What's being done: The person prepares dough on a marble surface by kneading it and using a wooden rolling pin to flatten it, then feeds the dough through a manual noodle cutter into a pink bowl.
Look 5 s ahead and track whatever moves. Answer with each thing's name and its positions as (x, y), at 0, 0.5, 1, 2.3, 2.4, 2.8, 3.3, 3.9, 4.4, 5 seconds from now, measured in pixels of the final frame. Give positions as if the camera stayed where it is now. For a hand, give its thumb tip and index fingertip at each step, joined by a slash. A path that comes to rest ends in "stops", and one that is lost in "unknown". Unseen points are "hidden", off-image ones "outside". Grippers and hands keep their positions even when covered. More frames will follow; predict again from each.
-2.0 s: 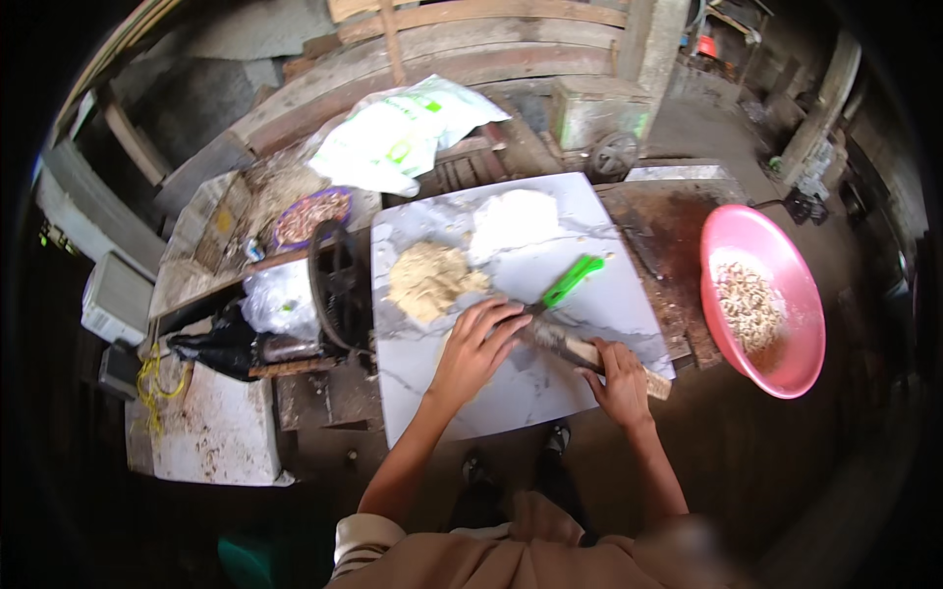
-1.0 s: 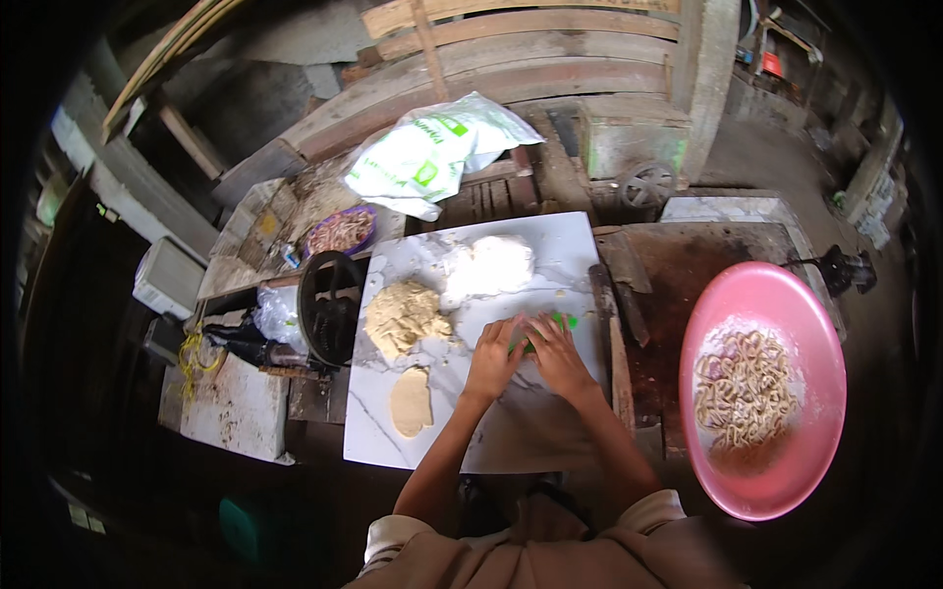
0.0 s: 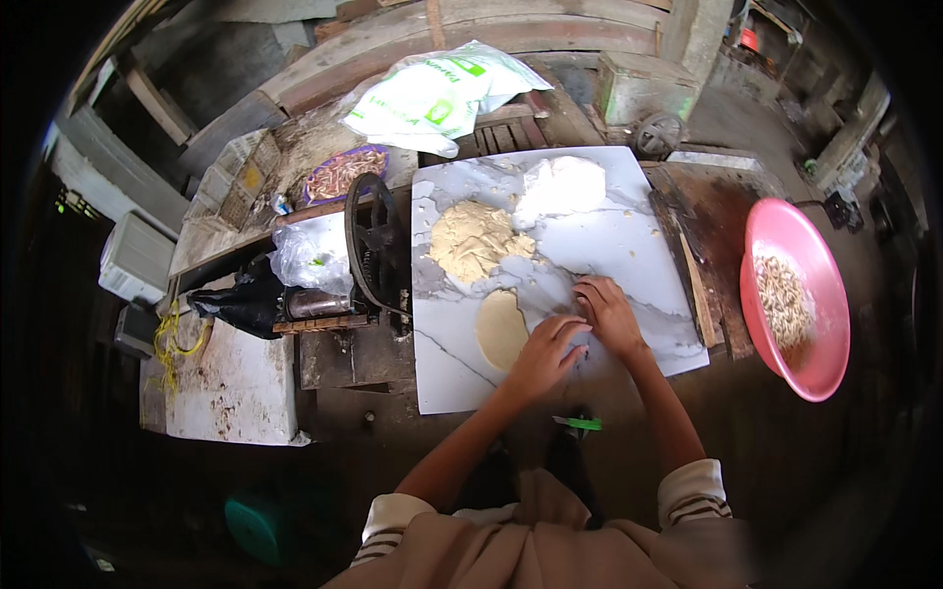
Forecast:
green-handled knife: (579, 423) (579, 423) (579, 423) (513, 408) (510, 411) (480, 502) outside (624, 315) (559, 281) (489, 280)
left hand: (585, 350)/(587, 328) (570, 347)/(574, 331) (512, 478)/(514, 475) (520, 400)/(519, 397) (516, 401)/(517, 399) (491, 461)/(487, 457) (498, 526)/(486, 526) (522, 362)/(524, 343) (501, 344)/(477, 313) (494, 361)/(482, 323)
right hand: (585, 304)/(581, 289) (594, 321)/(587, 304) (607, 445)/(602, 443) (520, 397)/(524, 394) (518, 399)/(521, 397) (505, 462)/(504, 455) (487, 492)/(458, 495) (591, 276)/(576, 275) (532, 296)/(534, 289) (517, 317)/(521, 316)

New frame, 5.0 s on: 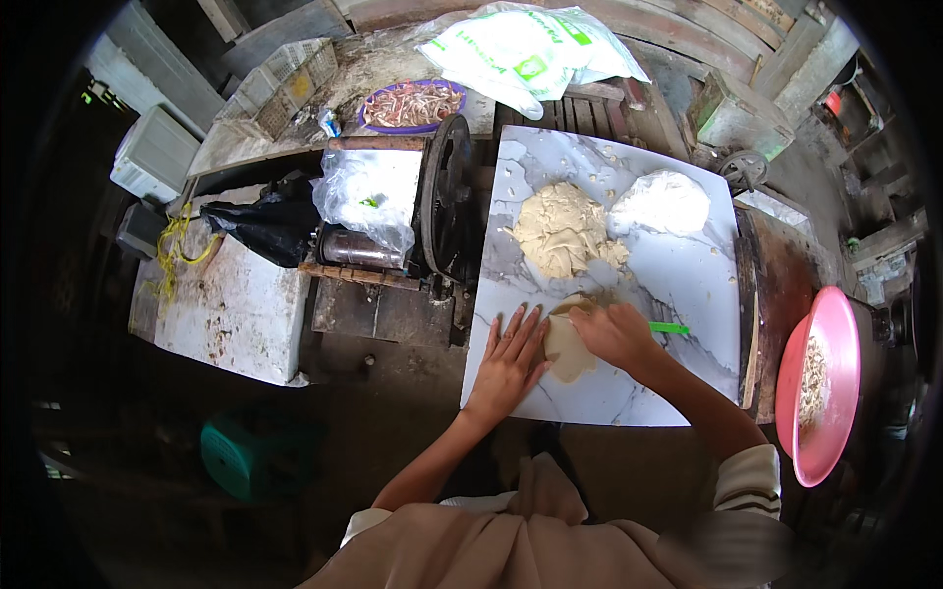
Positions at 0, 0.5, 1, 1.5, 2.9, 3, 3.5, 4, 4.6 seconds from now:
green-handled knife: (626, 320) (626, 305) (662, 312) (643, 294) (649, 301) (646, 302) (621, 356) (592, 359) (589, 379)
dough trimming: hidden hidden (567, 297) (556, 295) (573, 238) stops
right hand: (581, 323)/(585, 322) (590, 315)/(587, 315) (632, 320)/(630, 319) (610, 286)/(619, 275) (643, 307)/(654, 286) (640, 316)/(651, 294) (617, 373)/(633, 329) (586, 388)/(606, 335) (581, 407)/(601, 358)

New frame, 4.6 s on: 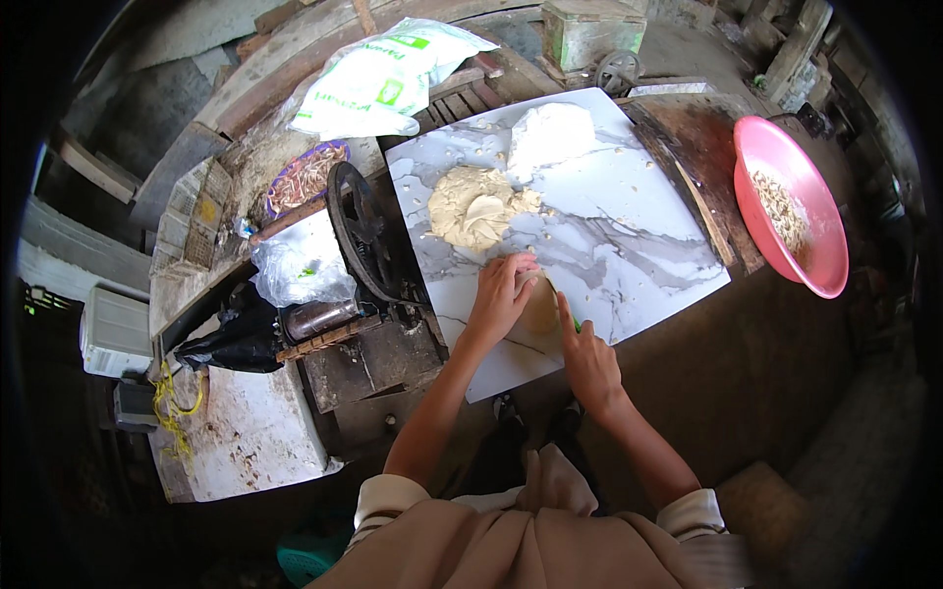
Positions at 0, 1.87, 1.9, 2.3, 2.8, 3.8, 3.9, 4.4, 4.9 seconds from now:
green-handled knife: (573, 321) (605, 256) (605, 256) (605, 256) (586, 242) (535, 306) (533, 307) (537, 319) (565, 376)
dough trimming: hidden (513, 228) (501, 223) (472, 221) (476, 220) hidden hidden hidden hidden
left hand: (533, 280)/(531, 257) (496, 239)/(495, 233) (486, 234)/(485, 228) (468, 230)/(447, 232) (475, 289)/(466, 285) (505, 314)/(492, 282) (506, 314)/(493, 282) (505, 315)/(495, 283) (518, 320)/(499, 285)
right hand: (578, 348)/(568, 294) (519, 233)/(524, 227) (509, 224)/(515, 219) (484, 224)/(499, 194) (579, 258)/(588, 226) (528, 318)/(538, 304) (526, 318)/(536, 307) (531, 327)/(540, 326) (561, 377)/(573, 375)

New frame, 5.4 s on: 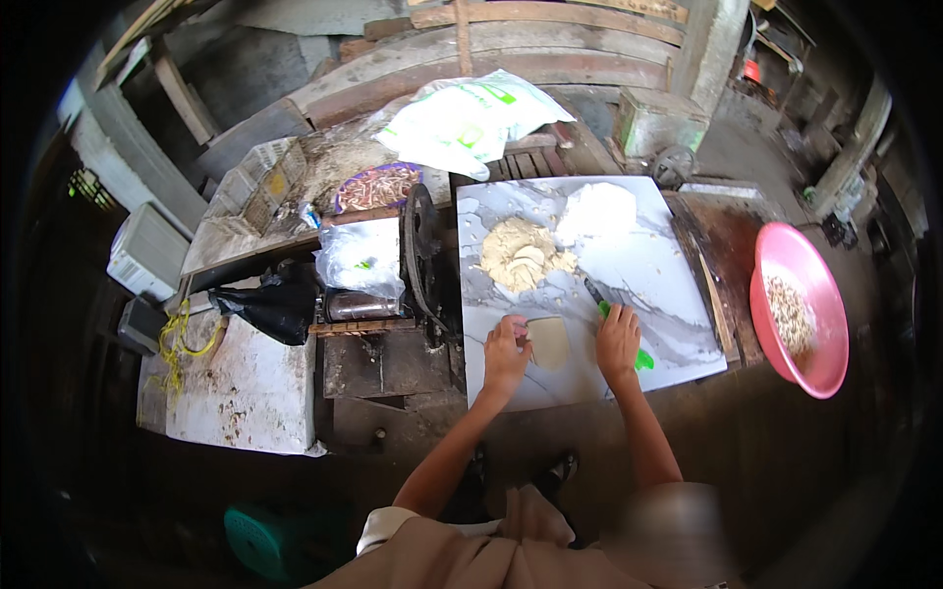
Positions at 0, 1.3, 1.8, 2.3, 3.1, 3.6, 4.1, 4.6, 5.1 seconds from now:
green-handled knife: (614, 322) (616, 324) (614, 316) (600, 340) (596, 338) (601, 342) (646, 335) (627, 319) (623, 320)
dough trimming: (522, 336) (524, 274) hidden hidden hidden hidden hidden hidden hidden
dough trimming: hidden hidden hidden hidden hidden (551, 360) (545, 369) (534, 334) (523, 299)
left hand: (528, 344)/(522, 320) (518, 284)/(496, 272) (575, 383)/(567, 346) (573, 405)/(552, 372) (566, 398)/(549, 365) (563, 396)/(551, 362) (558, 385)/(544, 363) (543, 356)/(537, 352) (525, 301)/(516, 293)
right hand: (602, 320)/(613, 314) (558, 291)/(578, 270) (606, 321)/(603, 300) (569, 345)/(571, 334) (565, 345)/(569, 342) (575, 349)/(579, 344) (614, 343)/(619, 333) (593, 316)/(602, 299) (548, 347)/(550, 316)

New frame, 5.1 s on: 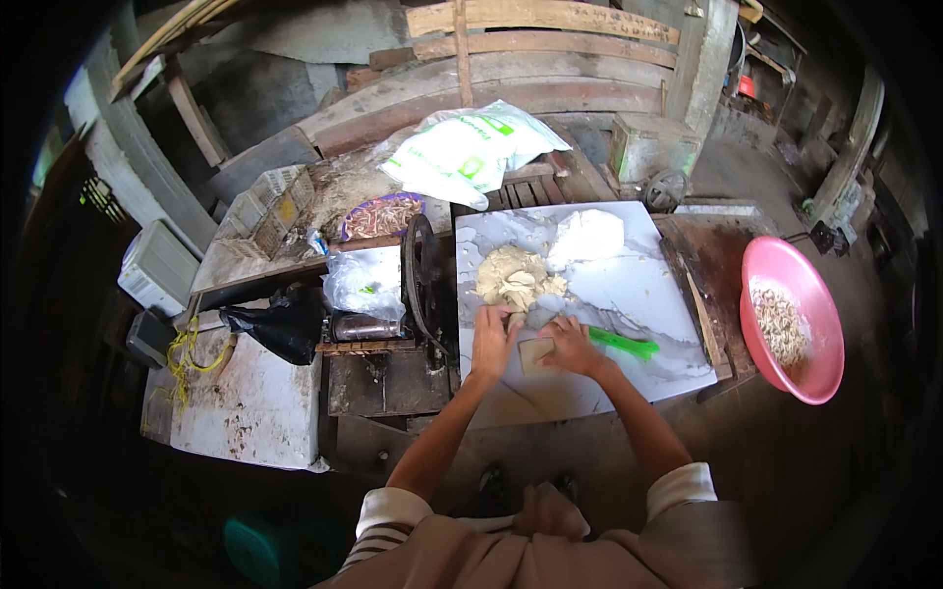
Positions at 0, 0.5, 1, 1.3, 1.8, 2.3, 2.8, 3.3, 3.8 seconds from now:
flattened dough sheet: (536, 356) (539, 351) (537, 349) (553, 371) (723, 426) (819, 441) (844, 360) (834, 293) (841, 233)
left hand: (518, 322)/(510, 314) (530, 348)/(528, 330) (531, 351)/(529, 345) (546, 357)/(547, 351) (707, 402)/(710, 402) (807, 418)/(807, 414) (830, 351)/(830, 349) (823, 287)/(819, 285) (834, 223)/(828, 218)
right hand: (541, 366)/(543, 336) (544, 365)/(544, 336) (544, 354)/(546, 343) (561, 369)/(564, 361) (724, 410)/(723, 406) (809, 444)/(812, 434) (839, 366)/(842, 354) (829, 304)/(829, 287) (845, 247)/(842, 239)

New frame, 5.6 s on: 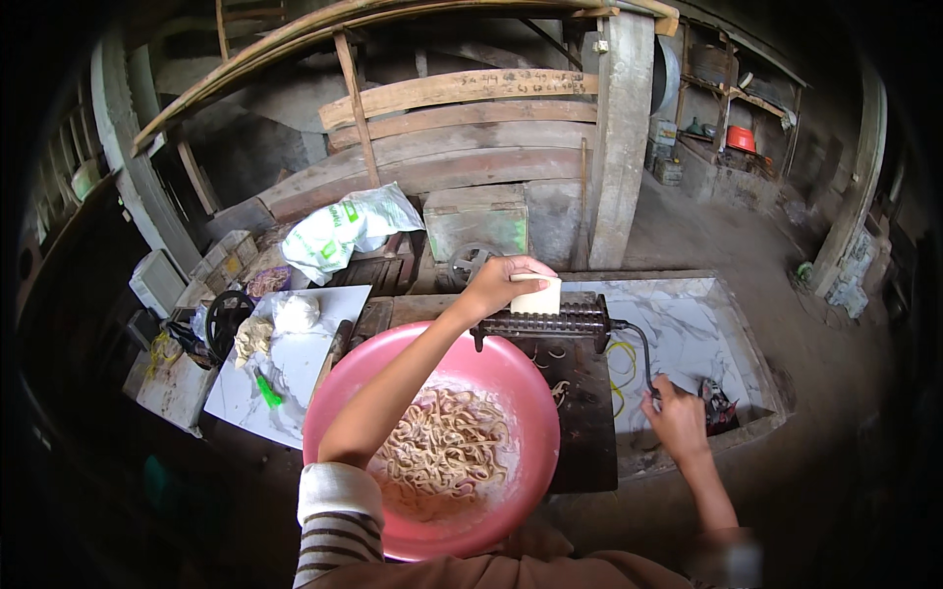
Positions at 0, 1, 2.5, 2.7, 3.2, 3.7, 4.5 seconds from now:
noodle cutter crank handle: (644, 353) (653, 304) (654, 349) (660, 336) (654, 300) (632, 333) (632, 363)
bunch of cut noodles: hidden hidden (534, 338) (533, 338) (536, 343) (542, 352) (476, 393)
left hand: (545, 284)/(549, 277) (511, 322)/(537, 311) (514, 319)/(532, 304) (510, 313)/(525, 303) (511, 311)/(529, 301) (512, 323)/(528, 311) (462, 366)/(472, 373)
right hand: (647, 398)/(658, 391) (674, 250)/(678, 255) (668, 386)/(680, 380) (692, 348)/(697, 344) (678, 241)/(682, 251) (632, 342)/(636, 341) (556, 430)/(563, 403)

